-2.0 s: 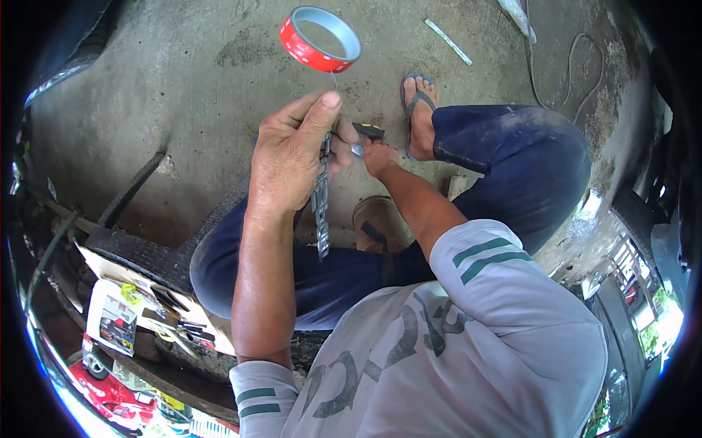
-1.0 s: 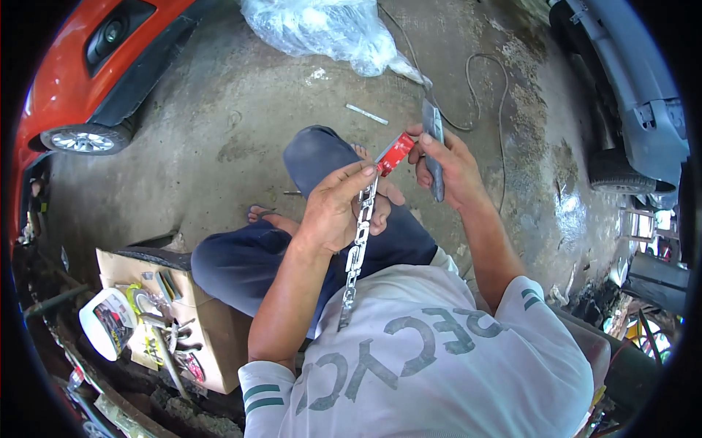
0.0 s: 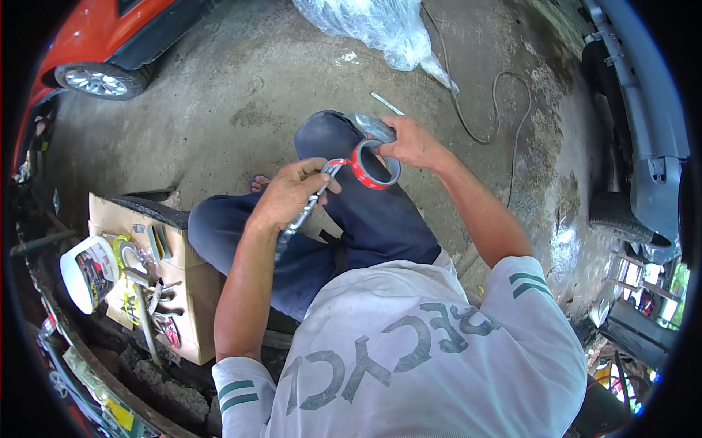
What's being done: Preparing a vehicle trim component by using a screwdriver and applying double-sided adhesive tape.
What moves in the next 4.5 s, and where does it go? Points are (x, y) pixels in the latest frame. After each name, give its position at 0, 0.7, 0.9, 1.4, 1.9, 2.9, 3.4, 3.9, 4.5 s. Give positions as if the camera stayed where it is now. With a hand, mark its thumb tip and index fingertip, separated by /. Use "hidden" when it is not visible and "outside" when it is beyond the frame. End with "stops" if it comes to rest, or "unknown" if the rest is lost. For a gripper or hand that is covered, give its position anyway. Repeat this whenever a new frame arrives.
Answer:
red double-sided tape roll: (375, 164) (326, 242) (305, 248) (245, 266) (254, 291) (239, 291) (219, 265) stops
chrome lettered emblem strip: (304, 214) (205, 269) (185, 255) (168, 269) (180, 272) (184, 295) (172, 282) stops
grey utility knife: (375, 128) (350, 215) (328, 221) (265, 243) (264, 261) (252, 269) (233, 248) (217, 260) (219, 259)
left hand: (327, 175)/(334, 169) (253, 248)/(259, 235) (237, 248)/(239, 242) (219, 291)/(207, 288) (244, 295)/(237, 289) (220, 298)/(226, 282) (197, 274)/(206, 262) (203, 269)/(210, 259) (205, 269)/(212, 257)
right hand: (379, 150)/(383, 138) (337, 241)/(338, 224) (316, 247)/(315, 231) (262, 266)/(263, 249) (274, 281)/(267, 262) (260, 292)/(245, 263) (244, 262)/(224, 242) (237, 254)/(199, 254) (236, 252)/(204, 253)

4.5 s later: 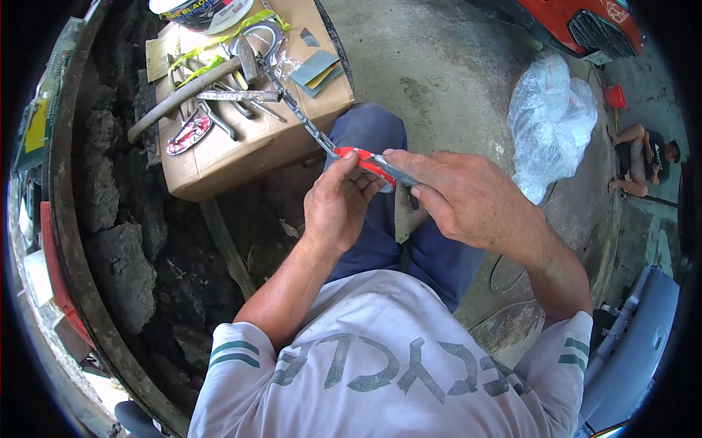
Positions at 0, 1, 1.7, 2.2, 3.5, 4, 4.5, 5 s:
grey utility knife: (403, 175) (401, 175) (401, 178) (399, 177) (411, 195) (413, 205) (412, 203) (417, 182)
right hand: (424, 192)/(400, 155) (425, 190)/(400, 154) (427, 191)/(397, 155) (426, 193)/(393, 161) (428, 227)/(396, 180) (426, 238)/(396, 189) (425, 233)/(396, 183) (427, 213)/(392, 165)

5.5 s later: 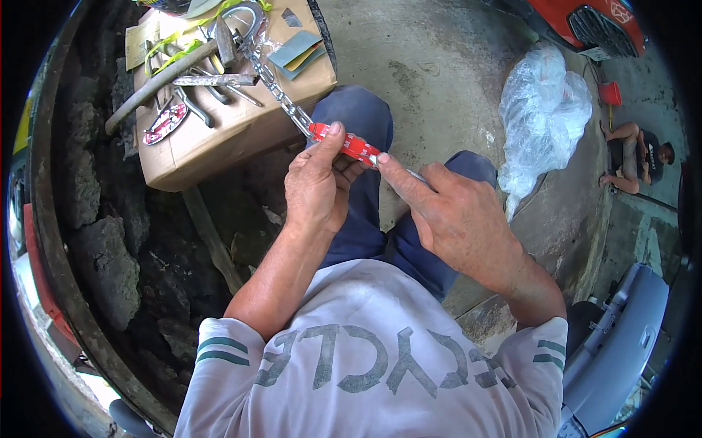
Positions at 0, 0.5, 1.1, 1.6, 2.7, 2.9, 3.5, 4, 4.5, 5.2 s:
red double-sided tape roll: (354, 148) (356, 149) (350, 142) (350, 141) (349, 135) (345, 131) (348, 136) (349, 140) (342, 129) (343, 133)
grey utility knife: (411, 175) (412, 177) (403, 165) (401, 166) (404, 163) (394, 154) (399, 163) (404, 174) (390, 150) (396, 162)
left hand: (330, 124)/(348, 135) (330, 124)/(347, 135) (321, 117)/(336, 127) (327, 115)/(344, 127) (313, 110)/(331, 121) (323, 110)/(341, 122) (320, 113)/(337, 120) (319, 115)/(335, 122) (322, 110)/(338, 118) (314, 111)/(330, 114)
right hand: (424, 207)/(388, 159) (423, 207)/(388, 161) (416, 193)/(378, 146) (414, 191)/(381, 146) (420, 190)/(385, 143) (411, 179)/(376, 134) (416, 189)/(381, 143) (419, 196)/(387, 153) (408, 174)/(374, 130) (414, 187)/(382, 145)

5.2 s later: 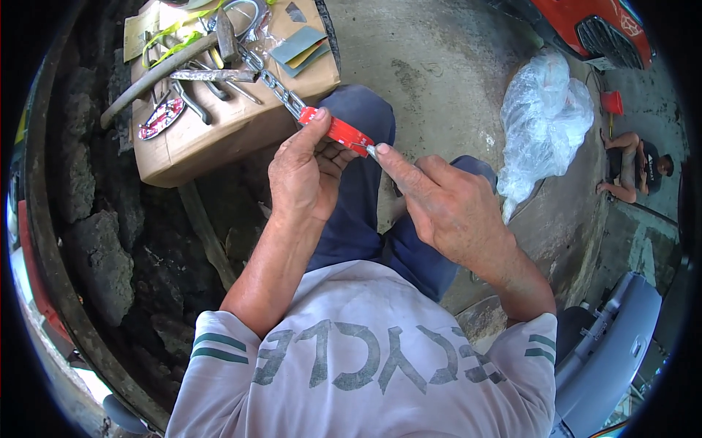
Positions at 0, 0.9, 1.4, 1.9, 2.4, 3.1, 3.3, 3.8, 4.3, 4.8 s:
red double-sided tape roll: (344, 136) (351, 127) (349, 130) (349, 133) (346, 130) (349, 135) (347, 133) (346, 132) (354, 143) (363, 139)
chrome lettered emblem strip: (274, 84) (279, 83) (279, 82) (281, 82) (284, 81) stops
grey utility knife: (398, 169) (399, 154) (400, 160) (404, 170) (400, 158) (411, 168) (414, 170) (414, 171) (442, 168) (410, 160)
left hand: (315, 111)/(332, 115) (328, 106)/(346, 116) (321, 112)/(336, 117) (318, 115)/(331, 117) (328, 112)/(343, 117) (324, 108)/(338, 116) (322, 107)/(335, 115) (323, 107)/(333, 113) (344, 124)/(352, 136) (320, 111)/(318, 105)
right hand: (415, 194)/(385, 151) (415, 178)/(383, 128) (416, 186)/(388, 139) (416, 193)/(391, 151) (413, 181)/(383, 137) (423, 196)/(390, 150) (426, 197)/(392, 150) (425, 196)/(394, 154) (406, 179)/(413, 162) (379, 165)/(379, 148)

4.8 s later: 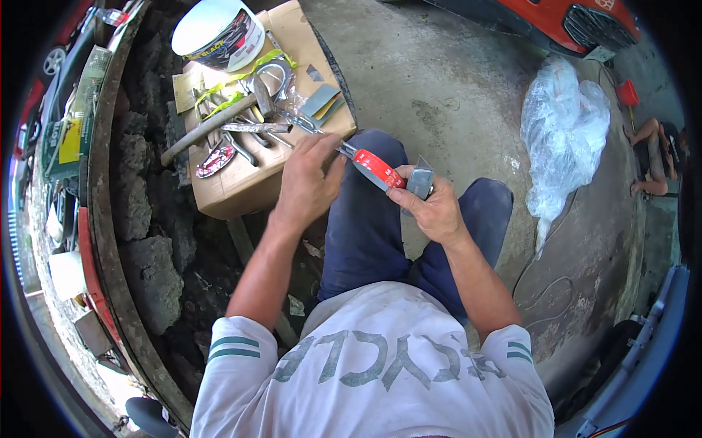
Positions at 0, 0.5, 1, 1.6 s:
red double-sided tape roll: (378, 171) (414, 180) (495, 188) (517, 219)
chrome lettered emblem strip: (316, 131) (322, 138) (378, 157) (410, 214)
grey utility knife: (419, 184) (458, 189) (545, 202) (569, 222)
left hand: (341, 152)/(341, 147) (355, 165)/(358, 158) (423, 177)/(431, 154) (465, 189)/(447, 213)
right hand: (393, 191)/(393, 178) (436, 200)/(430, 186) (523, 219)/(517, 202) (554, 242)/(546, 225)

